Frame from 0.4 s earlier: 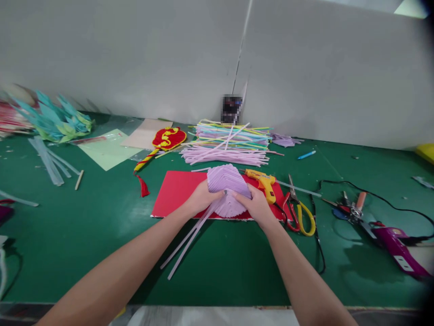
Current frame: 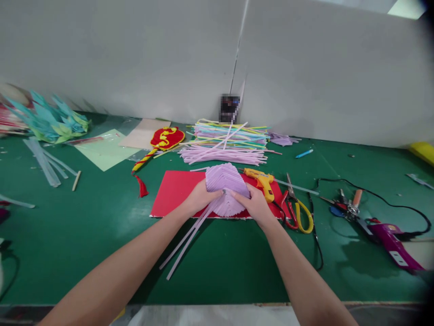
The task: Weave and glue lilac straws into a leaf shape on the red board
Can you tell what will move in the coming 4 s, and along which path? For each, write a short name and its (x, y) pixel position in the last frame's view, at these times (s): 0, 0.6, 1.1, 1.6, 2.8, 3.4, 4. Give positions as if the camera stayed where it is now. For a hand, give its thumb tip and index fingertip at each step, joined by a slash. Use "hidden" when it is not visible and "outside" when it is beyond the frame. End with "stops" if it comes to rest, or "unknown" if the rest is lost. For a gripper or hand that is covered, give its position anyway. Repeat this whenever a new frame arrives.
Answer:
lilac woven leaf with long stems: (226, 190) (225, 190) (225, 190) (225, 190) (223, 184) (220, 183) (218, 181)
left hand: (226, 191)/(223, 178) (223, 188)/(222, 178) (225, 190)/(222, 178) (225, 190)/(222, 178) (223, 187)/(219, 182) (222, 185)/(218, 180) (222, 183)/(216, 177)
right hand: (231, 192)/(231, 186) (231, 193)/(231, 186) (231, 193)/(231, 186) (231, 191)/(231, 187) (232, 191)/(234, 186) (235, 188)/(235, 191) (239, 184)/(235, 187)

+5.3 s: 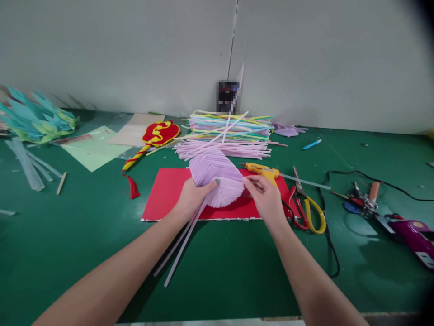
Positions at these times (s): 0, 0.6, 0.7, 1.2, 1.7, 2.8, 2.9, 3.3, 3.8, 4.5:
lilac woven leaf with long stems: (216, 178) (217, 179) (217, 179) (217, 179) (218, 180) (211, 189) stops
yellow hot glue gun: (268, 174) (268, 174) (268, 174) (268, 174) (268, 174) (267, 175) (267, 175) (269, 178) (268, 175) (261, 181)
left hand: (218, 179)/(212, 173) (218, 181)/(213, 175) (219, 181)/(214, 176) (218, 182)/(213, 176) (219, 182)/(214, 175) (218, 183)/(222, 185) stops
right hand: (244, 179)/(244, 180) (240, 183)/(243, 185) (241, 183)/(243, 185) (240, 184)/(243, 186) (236, 186)/(240, 184) (260, 186)/(276, 185) (258, 186)/(273, 182) (270, 188)/(277, 182) (260, 185)/(275, 187) (259, 196)/(270, 188)

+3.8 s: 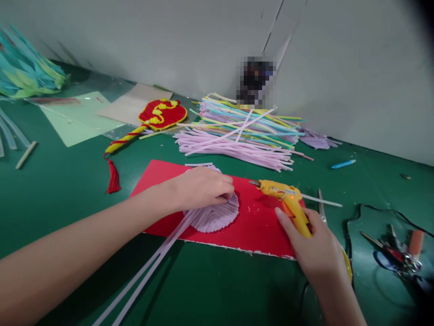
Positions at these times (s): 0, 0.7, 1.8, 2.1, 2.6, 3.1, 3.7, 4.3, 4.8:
yellow hot glue gun: (289, 198) (279, 205) (281, 206) (284, 206) (289, 207) (299, 205) (295, 206) (294, 210) (294, 210)
right hand: (277, 209)/(292, 212) (272, 223)/(288, 216) (282, 227)/(291, 218) (285, 229)/(293, 220) (289, 229)/(298, 221) (293, 225)/(307, 217) (295, 211)/(310, 212) (248, 224)/(236, 207) (247, 223)/(236, 207)

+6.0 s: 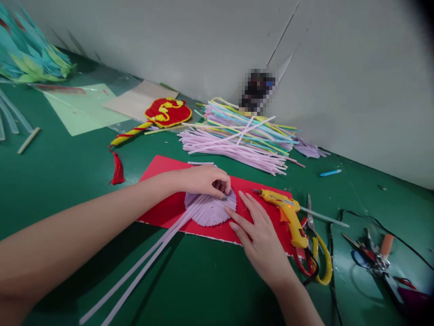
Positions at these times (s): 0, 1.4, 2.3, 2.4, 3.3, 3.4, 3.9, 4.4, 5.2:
yellow hot glue gun: (286, 208) (286, 208) (286, 208) (286, 208) (286, 208) (286, 208) (285, 206) (321, 211) (343, 231)
left hand: (223, 196)/(227, 196) (223, 194)/(226, 196) (228, 196)/(226, 196) (228, 197)/(227, 195) (227, 190)/(228, 194) (225, 188)/(228, 192) (180, 169)/(178, 140) (182, 171)/(187, 161) (193, 186)/(195, 180)
right hand: (233, 225)/(225, 208) (236, 222)/(232, 202) (236, 223)/(232, 202) unknown

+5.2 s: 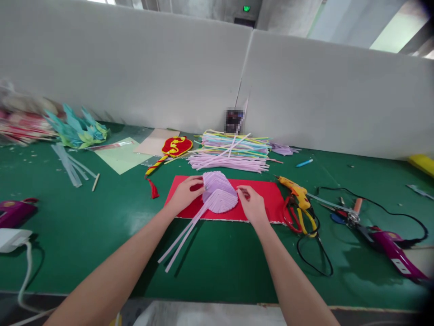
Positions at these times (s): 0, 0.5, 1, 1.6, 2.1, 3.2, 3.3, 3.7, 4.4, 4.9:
left hand: (206, 188)/(206, 185) (209, 187)/(206, 183) (211, 192)/(211, 184) (214, 198)/(213, 195) (214, 200)/(209, 201) (214, 200)/(203, 203) (214, 200)/(204, 203) (215, 200)/(208, 202) (214, 199)/(204, 202) (214, 195)/(213, 197)
right hand: (239, 190)/(237, 189) (242, 186)/(237, 191) (230, 197)/(233, 198) (226, 202)/(228, 195) (230, 198)/(231, 194) (230, 198)/(231, 196) (229, 198)/(231, 196) (229, 198)/(230, 195) (228, 200)/(229, 195) (230, 197)/(231, 190)

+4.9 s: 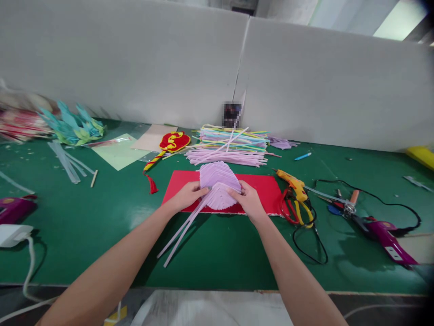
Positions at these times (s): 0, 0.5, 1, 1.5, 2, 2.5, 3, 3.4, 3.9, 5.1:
lilac woven leaf with long stems: (220, 185) (214, 177) (205, 168) (210, 169) (216, 185) (214, 190) (214, 190) (216, 200) stops
left hand: (212, 189)/(210, 191) (209, 184)/(206, 185) (208, 180)/(204, 170) (215, 191)/(211, 173) (202, 177)/(206, 173) (214, 188)/(211, 183) (213, 187)/(211, 182) (207, 183)/(207, 174) (221, 201)/(228, 194) (206, 185)/(203, 179)
right hand: (227, 190)/(229, 184) (230, 189)/(229, 183) (222, 199)/(223, 177) (228, 193)/(235, 167) (237, 183)/(239, 171) (237, 181)/(234, 183) (238, 180)/(237, 181) (234, 184)/(236, 188) (238, 181)/(237, 186) (294, 194)/(292, 188)

